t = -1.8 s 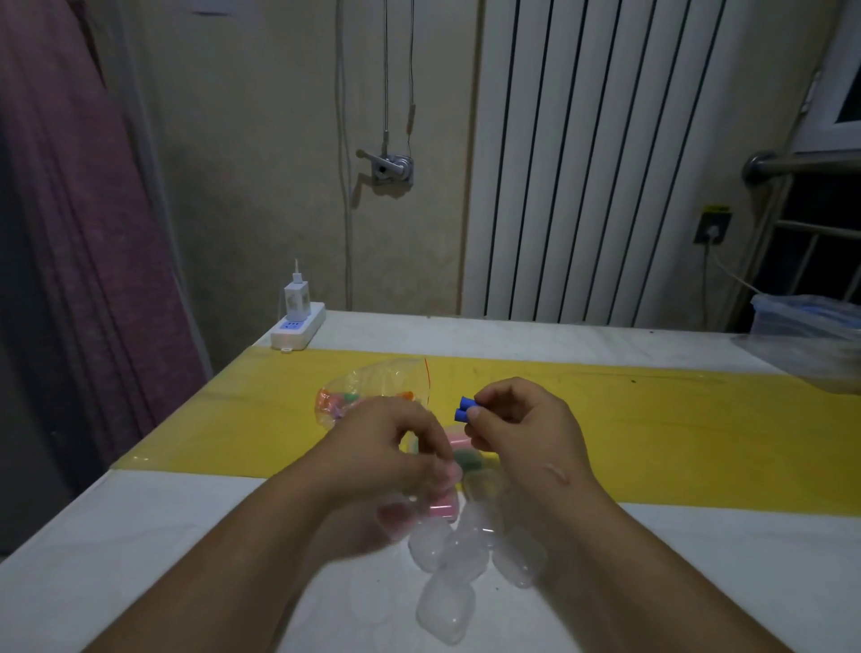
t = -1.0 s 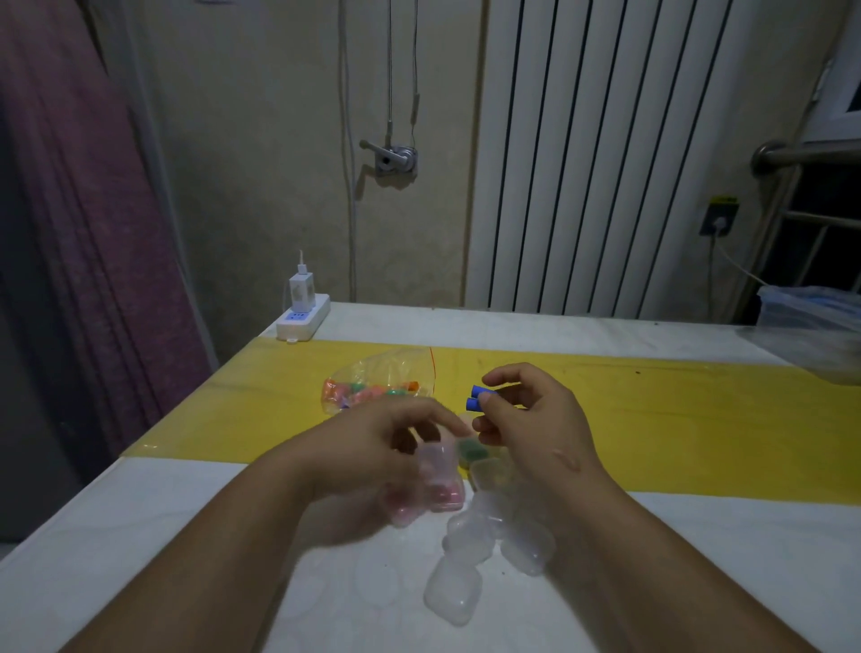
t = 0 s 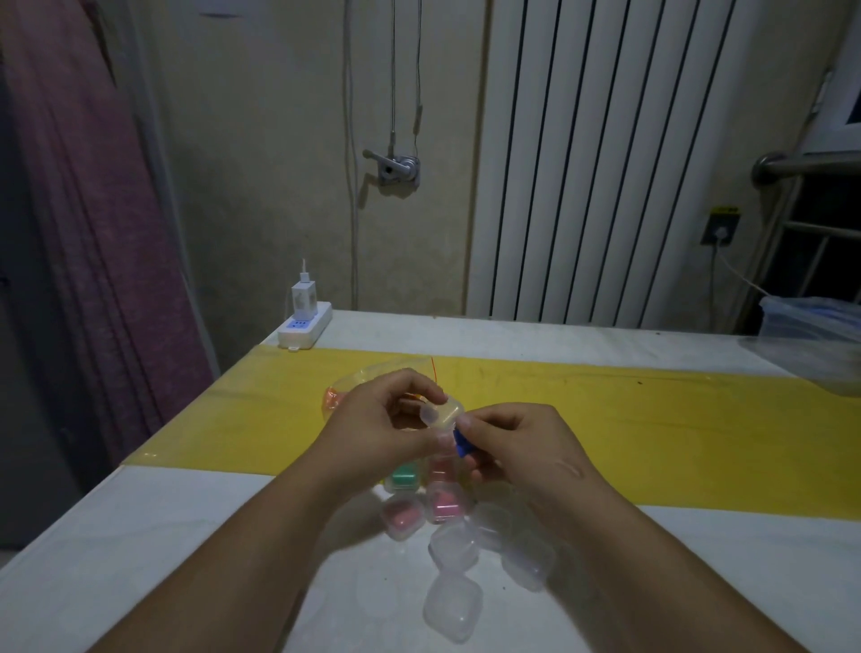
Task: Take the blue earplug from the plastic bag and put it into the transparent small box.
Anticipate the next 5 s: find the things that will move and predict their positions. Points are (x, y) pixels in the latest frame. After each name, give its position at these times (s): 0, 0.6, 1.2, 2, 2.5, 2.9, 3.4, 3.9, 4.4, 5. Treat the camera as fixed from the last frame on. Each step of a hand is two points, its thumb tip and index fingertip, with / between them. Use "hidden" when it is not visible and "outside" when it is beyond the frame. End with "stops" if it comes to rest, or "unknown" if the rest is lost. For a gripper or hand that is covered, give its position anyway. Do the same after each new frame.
pair of blue earplugs: (461, 440) (460, 441) (462, 437) (465, 430) (470, 435) (475, 432) (477, 433) (463, 400) (454, 404) (469, 403)
small transparent box: (441, 416) (438, 405) (442, 408) (449, 406) (457, 404) (453, 404) (441, 412) (429, 404) (431, 404) (450, 399)
left hand: (449, 440)/(443, 405) (448, 417)/(446, 393) (448, 419)/(440, 400) (455, 413)/(446, 398) (464, 394)/(454, 365) (443, 385)/(441, 363) (452, 435)/(461, 397) (454, 428)/(449, 383) (453, 432)/(447, 389) (423, 377)/(432, 372)
right hand: (457, 417)/(446, 433) (457, 419)/(447, 436) (456, 411)/(447, 429) (464, 414)/(450, 427) (465, 414)/(463, 442) (466, 414)/(469, 440) (472, 412)/(472, 412) (475, 400)/(470, 388) (465, 398)/(459, 395) (479, 401)/(486, 387)

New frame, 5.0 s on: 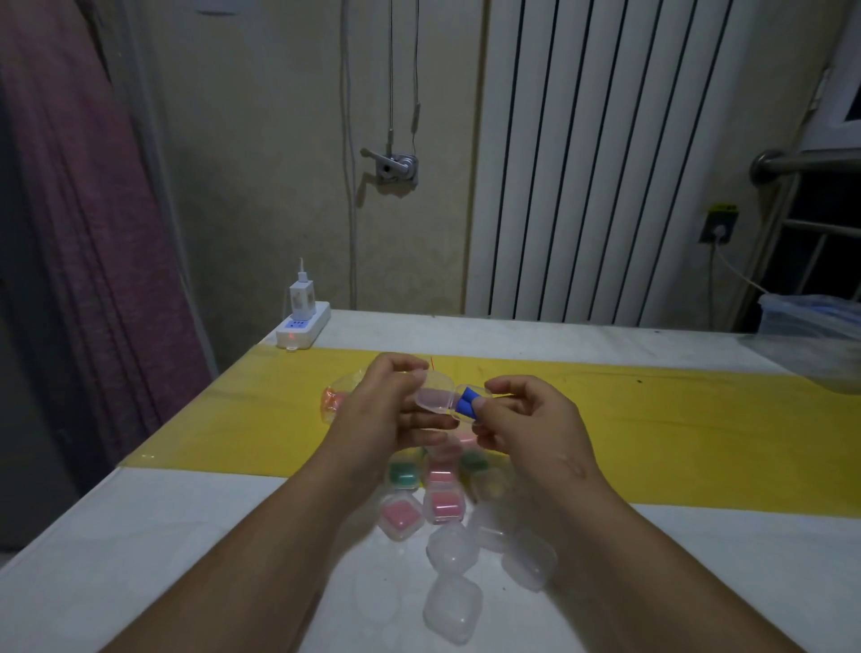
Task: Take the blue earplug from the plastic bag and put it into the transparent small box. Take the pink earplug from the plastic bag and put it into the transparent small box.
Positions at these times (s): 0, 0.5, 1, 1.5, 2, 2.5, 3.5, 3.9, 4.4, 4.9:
pair of blue earplugs: (468, 403) (460, 404) (498, 424) hidden hidden hidden hidden hidden hidden (493, 449)
small transparent box: (449, 399) (458, 403) (502, 422) hidden hidden hidden hidden hidden hidden (493, 449)
pair of pink earplugs: hidden hidden hidden hidden hidden hidden hidden hidden (392, 392) (452, 385)
clear plastic bag of earplugs: (347, 390) (347, 390) (347, 390) (383, 395) (369, 394) (348, 396) (346, 401) (350, 396) (363, 395) (391, 394)
left hand: (422, 376)/(430, 372) (444, 406)/(444, 391) (388, 399)/(410, 377) (334, 398)/(362, 368) (334, 403)/(343, 375) (336, 407)/(348, 393) (353, 402)/(350, 394) (345, 401)/(349, 389) (341, 408)/(350, 394) (339, 400)/(352, 379)
right hand: (478, 400)/(485, 386) (470, 391)/(465, 387) (496, 411)/(507, 400) (473, 406)/(466, 398) (406, 408)/(401, 409) (372, 402)/(370, 405) (357, 417)/(369, 412) (367, 387)/(375, 390) (385, 391)/(392, 384) (454, 394)/(455, 387)

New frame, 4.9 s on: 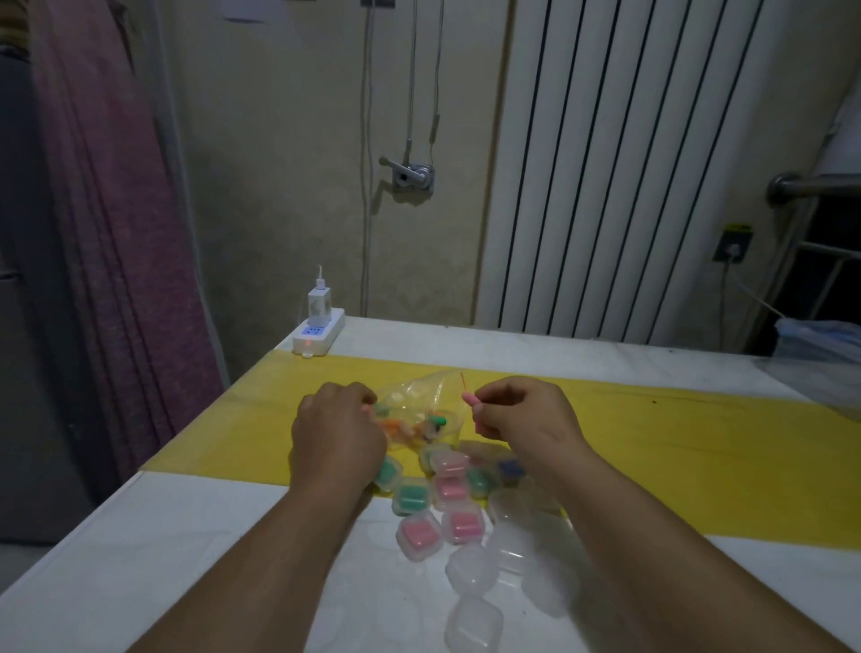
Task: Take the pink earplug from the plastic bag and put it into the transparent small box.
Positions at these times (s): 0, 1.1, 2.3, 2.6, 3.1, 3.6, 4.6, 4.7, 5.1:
pair of pink earplugs: (472, 401) (488, 428) (485, 433) (509, 423) (517, 422) (505, 438) (496, 456) stops
small transparent box: (510, 548) (510, 548) (510, 548) (510, 548) (505, 506) (467, 431) (475, 422) stops
left hand: (358, 412)/(371, 390) (466, 431)/(486, 409) (483, 439)/(472, 429) (510, 471)/(499, 472) (500, 509)/(515, 482) (475, 461)/(475, 430) (479, 438)/(476, 406) (479, 445)/(475, 411) (481, 442)/(478, 419)
right hand: (474, 411)/(475, 403) (509, 428)/(514, 417) (483, 431)/(489, 432) (510, 421)/(512, 423) (519, 416)/(525, 415) (509, 438)/(511, 439) (501, 438)/(486, 449) (493, 425)/(482, 449) (489, 430)/(481, 451)

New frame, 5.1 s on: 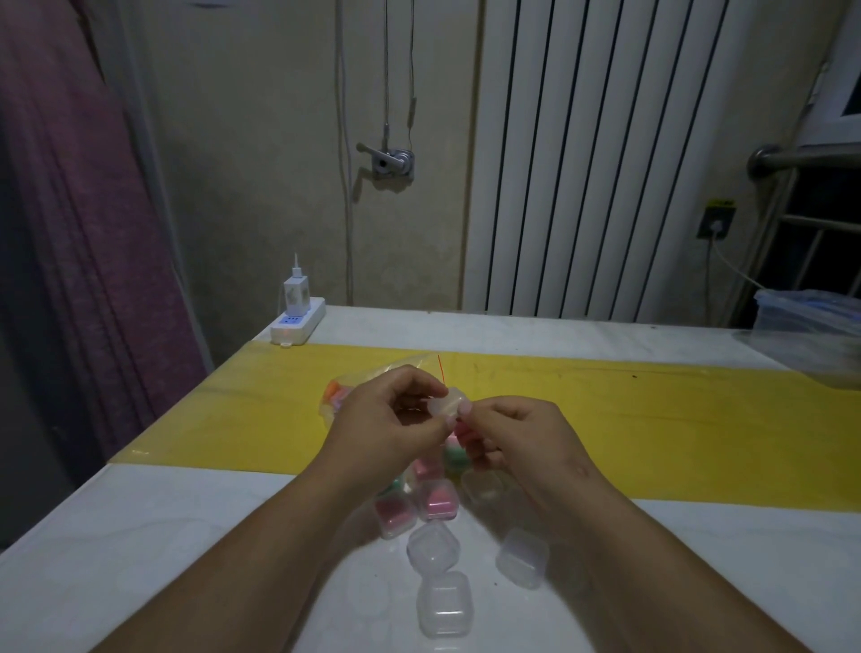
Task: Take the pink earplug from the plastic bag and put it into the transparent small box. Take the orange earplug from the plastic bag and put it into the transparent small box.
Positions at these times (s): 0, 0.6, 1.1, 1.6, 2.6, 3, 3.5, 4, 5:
pair of pink earplugs: (463, 432) (468, 425) (477, 396) (448, 411) (451, 408) (500, 395) (481, 405) hidden hidden
small transparent box: (448, 407) (437, 406) (431, 411) (431, 412) (450, 408) (500, 395) (481, 405) hidden hidden
clear plastic bag of earplugs: (363, 381) (363, 381) (363, 381) (363, 381) (363, 381) (363, 381) (389, 387) (372, 385) (340, 392)
left hand: (451, 419)/(447, 396) (410, 403)/(439, 375) (442, 434)/(445, 390) (450, 432)/(448, 392) (445, 411)/(443, 382) (396, 383)/(405, 365) (353, 406)/(371, 368) (330, 402)/(347, 370) (337, 409)/(347, 398)
right hand: (458, 406)/(451, 428) (466, 414)/(460, 429) (483, 391)/(478, 384) (451, 402)/(454, 400) (478, 394)/(460, 390) (493, 382)/(505, 388) (474, 390)/(494, 394) (431, 384)/(422, 382) (372, 415)/(379, 417)

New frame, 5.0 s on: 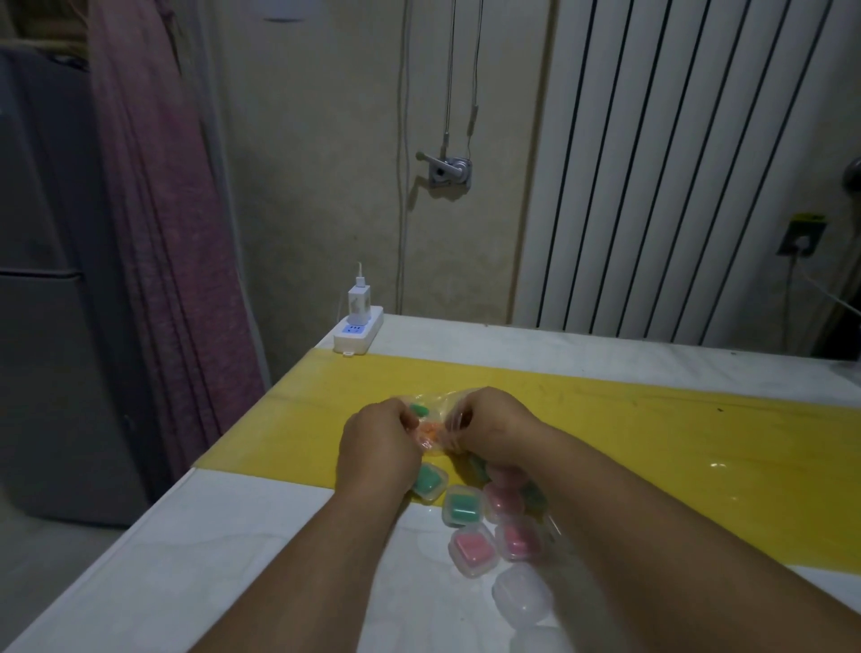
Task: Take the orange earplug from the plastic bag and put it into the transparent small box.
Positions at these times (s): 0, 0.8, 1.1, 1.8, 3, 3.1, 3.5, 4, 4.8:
pair of orange earplugs: hidden hidden hidden hidden (536, 442) (550, 445) (548, 445) (543, 441) (593, 432)
small transparent box: (569, 529) (569, 529) (569, 529) (569, 529) (569, 529) (569, 529) (569, 529) (569, 529) (565, 508)
left hand: (407, 428)/(417, 417) (404, 427)/(417, 424) (404, 432)/(419, 437) (407, 426)/(416, 432) (517, 433)/(538, 416) (507, 430)/(531, 421) (533, 451)/(530, 443) (528, 441)/(530, 441) (587, 531)/(589, 482)
right hand: (441, 436)/(447, 438) (443, 435)/(436, 435) (420, 433)/(427, 435) (452, 424)/(444, 427) (548, 454)/(556, 453) (555, 454)/(558, 448) (560, 441)/(559, 438) (540, 448)/(543, 439) (597, 433)/(596, 424)

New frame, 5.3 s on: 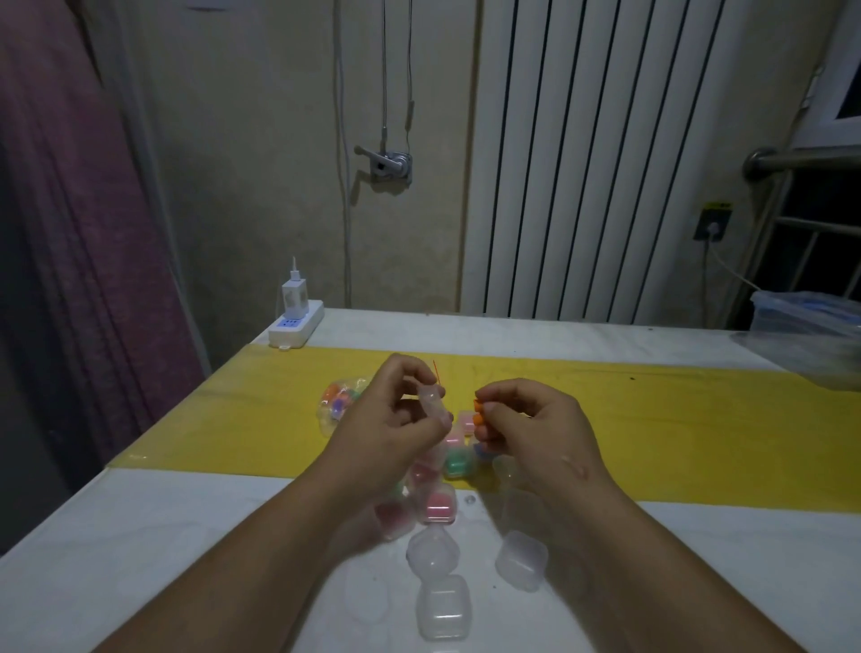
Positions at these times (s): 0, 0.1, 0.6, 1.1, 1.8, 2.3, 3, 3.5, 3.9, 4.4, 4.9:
pair of orange earplugs: (479, 412) (472, 427) (463, 436) (458, 437) (461, 436) (462, 437) (463, 437) (471, 432) (473, 430) (463, 403) (452, 408)
left hand: (449, 409)/(441, 384) (448, 417)/(430, 393) (448, 418)/(438, 396) (454, 416)/(439, 392) (455, 418)/(449, 377) (454, 421)/(438, 398) (455, 417)/(443, 406) (416, 385)/(434, 360) (422, 412)/(453, 394) (450, 430)/(446, 387) (454, 429)/(447, 390)
right hand: (488, 403)/(476, 401) (484, 415)/(468, 411) (457, 415)/(450, 425) (452, 413)/(444, 422) (456, 417)/(451, 439) (458, 412)/(448, 435) (455, 411)/(454, 440) (469, 414)/(465, 430) (470, 405)/(463, 424) (471, 396)/(470, 386) (460, 399)/(456, 394)

